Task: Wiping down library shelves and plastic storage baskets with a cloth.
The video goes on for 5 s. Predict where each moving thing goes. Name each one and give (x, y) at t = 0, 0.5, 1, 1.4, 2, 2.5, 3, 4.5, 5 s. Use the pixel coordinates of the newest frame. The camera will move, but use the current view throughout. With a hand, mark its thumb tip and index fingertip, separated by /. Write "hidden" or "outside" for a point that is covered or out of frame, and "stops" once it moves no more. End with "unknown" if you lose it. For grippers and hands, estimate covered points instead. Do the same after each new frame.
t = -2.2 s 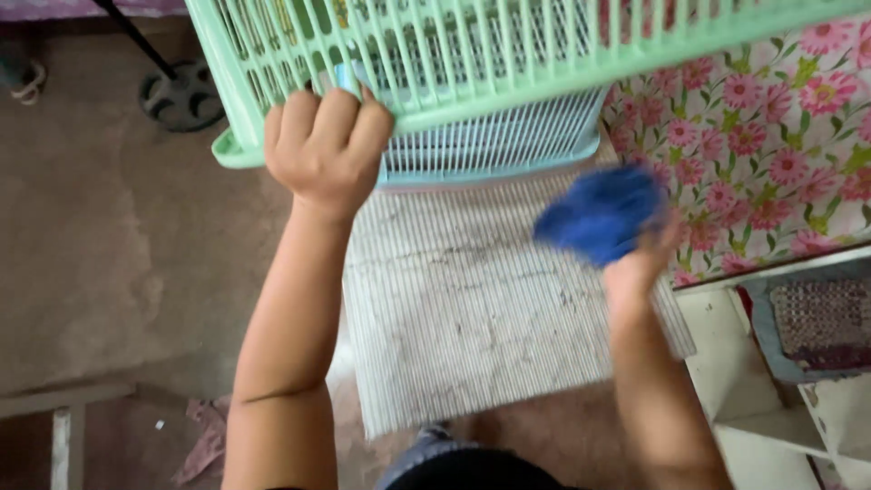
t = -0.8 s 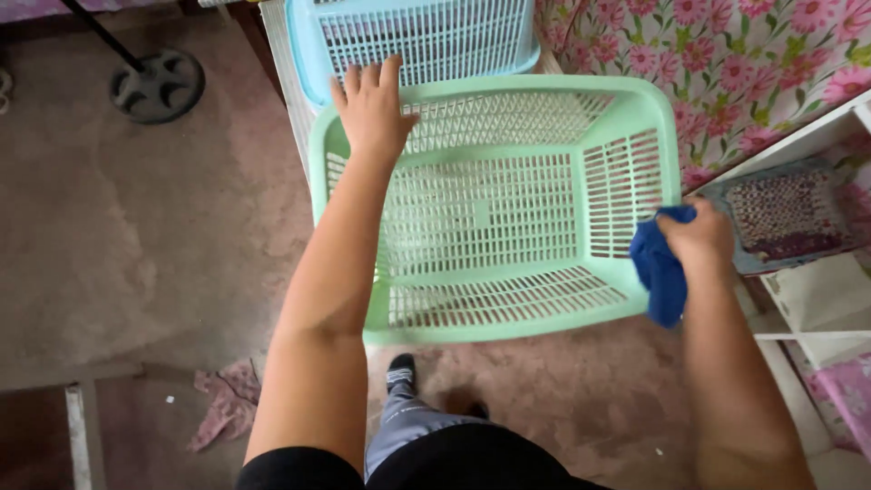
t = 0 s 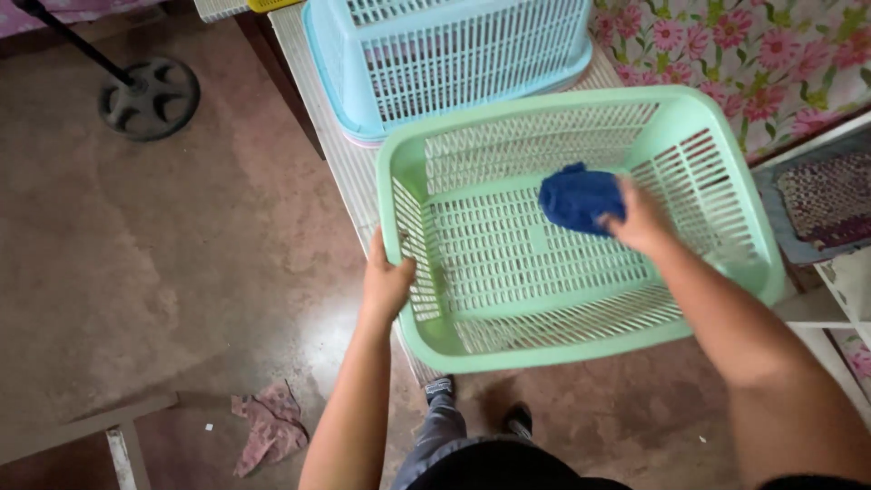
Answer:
green plastic basket: (551, 231) (550, 230) (538, 224) (533, 229) (541, 225) (550, 223) (551, 241) (609, 272) (632, 297)
blue cloth: (581, 199) (465, 211) (582, 184) (476, 207) (532, 295) (462, 326) (625, 312) (856, 228) (448, 153)
left hand: (413, 262)/(386, 222) (409, 272)/(383, 228) (404, 267)/(379, 226) (401, 266)/(381, 224) (406, 254)/(384, 225) (400, 251)/(379, 224) (407, 256)/(385, 231) (443, 290)/(424, 252) (438, 296)/(424, 250)
right hand: (602, 219)/(617, 178) (453, 230)/(448, 213) (588, 182)/(588, 185) (460, 228)/(452, 216) (544, 306)/(532, 312) (477, 372)/(437, 339) (665, 347)/(648, 332) outside (429, 199)/(423, 155)

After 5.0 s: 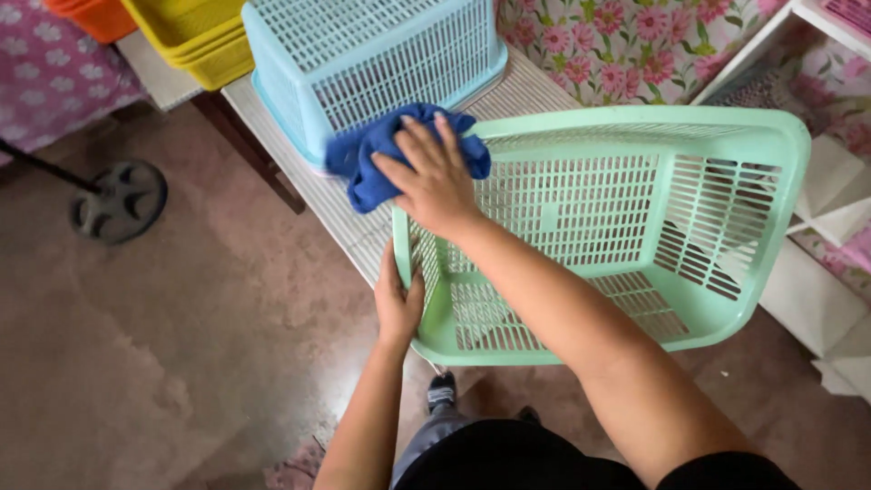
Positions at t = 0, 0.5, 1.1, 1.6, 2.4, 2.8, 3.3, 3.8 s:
blue cloth: (395, 150) (677, 109) (734, 272) (711, 300) (601, 236) (493, 218) (516, 209) (629, 267)
left hand: (417, 272)/(396, 236) (414, 259)/(384, 222) (423, 228)/(402, 189) (421, 218)/(414, 193) (435, 207)/(419, 182) (434, 209)/(418, 183) (439, 208)/(424, 183) (435, 201)/(423, 181)
right hand: (389, 191)/(374, 155) (693, 130)/(720, 105) (714, 286)/(765, 273) (727, 301)/(740, 286) (522, 242)/(541, 219) (494, 265)/(479, 247) (506, 242)/(504, 220) (626, 306)/(628, 297)

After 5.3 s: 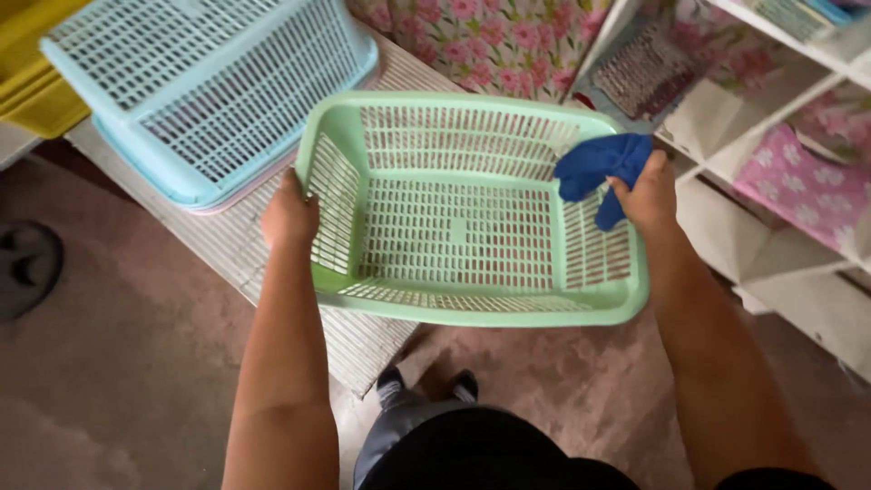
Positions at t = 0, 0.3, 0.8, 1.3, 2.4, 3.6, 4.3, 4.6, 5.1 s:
green plastic basket: (465, 215) (467, 220) (482, 273) (489, 266) (470, 223) (522, 155) (477, 238) (448, 239) (443, 238)
blue cloth: (603, 167) (618, 163) (431, 138) (300, 141) (556, 321) (639, 296) (567, 353) (592, 307) (450, 184)
left hand: (315, 197)/(289, 173) (312, 203)/(298, 184) (326, 192)/(313, 164) (307, 189)/(286, 169) (331, 125)/(327, 119) (278, 62)/(286, 82) (307, 192)/(319, 175) (299, 150)/(307, 151) (318, 157)/(303, 136)
right hand: (610, 181)/(655, 153) (635, 167)/(653, 147) (447, 125)/(465, 121) (301, 178)/(298, 148) (545, 361)/(568, 340) (684, 295)/(674, 281) (581, 306)/(589, 309) (611, 304)/(624, 304) (376, 233)/(385, 211)

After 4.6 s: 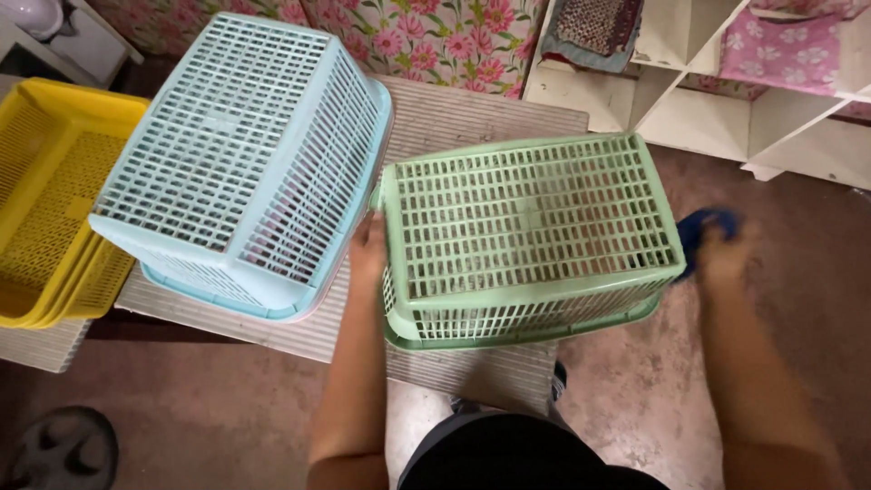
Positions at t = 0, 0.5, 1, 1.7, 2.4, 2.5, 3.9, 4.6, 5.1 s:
green plastic basket: (527, 234) (526, 235) (526, 235) (526, 235) (526, 235) (526, 235) (526, 235) (487, 227) (495, 234)
blue cloth: (700, 234) (540, 179) (491, 171) (561, 167) (523, 234) (553, 232) (452, 148) (506, 127) (416, 170)
left hand: (379, 213)/(374, 212) (405, 210)/(373, 199) (392, 214)/(372, 196) (399, 214)/(376, 192) (400, 209)/(378, 191) (400, 209)/(379, 192) (404, 220)/(366, 206) (387, 197)/(346, 173) (377, 214)/(331, 174)
right hand: (717, 223)/(731, 217) (486, 256)/(482, 233) (416, 171)/(430, 158) (588, 235)/(576, 209) (562, 301)/(551, 284) (609, 291)/(598, 271) (429, 150)/(436, 146) (523, 132)/(553, 147) (340, 182)/(353, 175)

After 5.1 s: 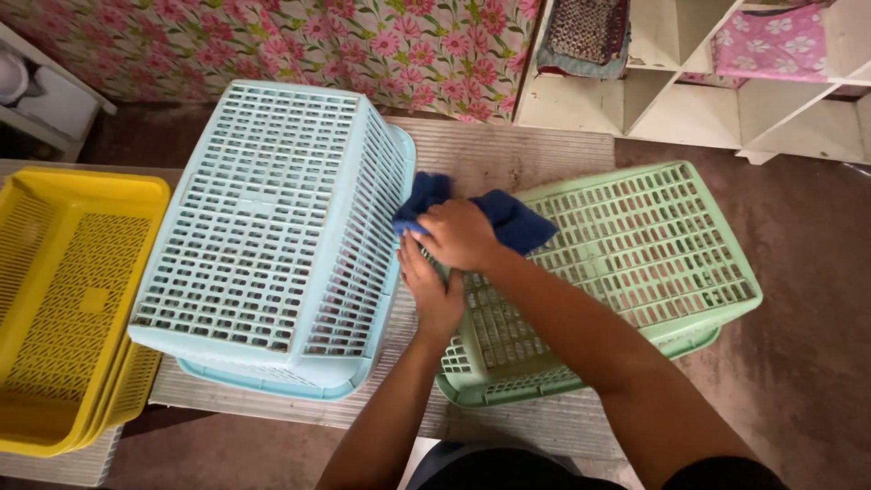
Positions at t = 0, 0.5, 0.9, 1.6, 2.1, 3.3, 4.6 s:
green plastic basket: (592, 279) (575, 277) (593, 271) (610, 286) stops
blue cloth: (497, 218) (607, 181) (566, 255) (653, 280) (552, 444) (520, 411) (492, 357)
left hand: (461, 271)/(407, 233) (452, 258)/(448, 230) (450, 247)/(446, 226) (512, 293)/(462, 260) (500, 300)/(484, 268) (494, 298)/(466, 269) (460, 313)/(416, 291)
right hand: (415, 239)/(425, 229) (630, 194)/(638, 180) (529, 351)/(525, 339) (669, 321)/(730, 308) (495, 425)/(477, 398) (498, 460)/(475, 444) (578, 320)/(571, 285)

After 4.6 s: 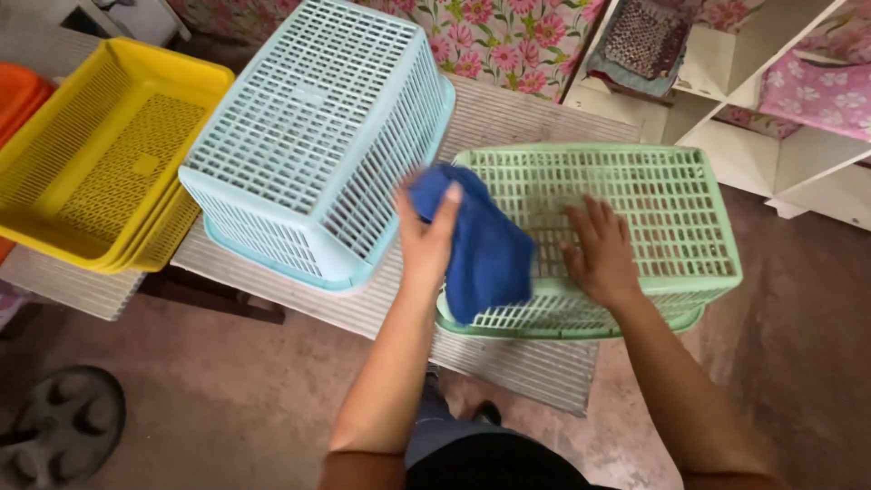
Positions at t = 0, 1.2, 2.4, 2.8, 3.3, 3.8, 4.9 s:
blue cloth: (479, 245) (452, 175) (491, 162) (491, 176) (598, 118) (637, 132) (621, 152)
left hand: (461, 195)/(426, 173) (470, 153)/(460, 145) (485, 158)/(483, 152) (468, 172)/(466, 165) (572, 143)/(578, 108) (569, 171)/(583, 137) (530, 175)/(514, 141)
right hand: (558, 246)/(559, 214) (542, 271)/(554, 224) (553, 267)/(565, 220) (551, 271)/(566, 225) (564, 266)/(583, 225) (632, 155)/(668, 124) (612, 164)/(613, 141)

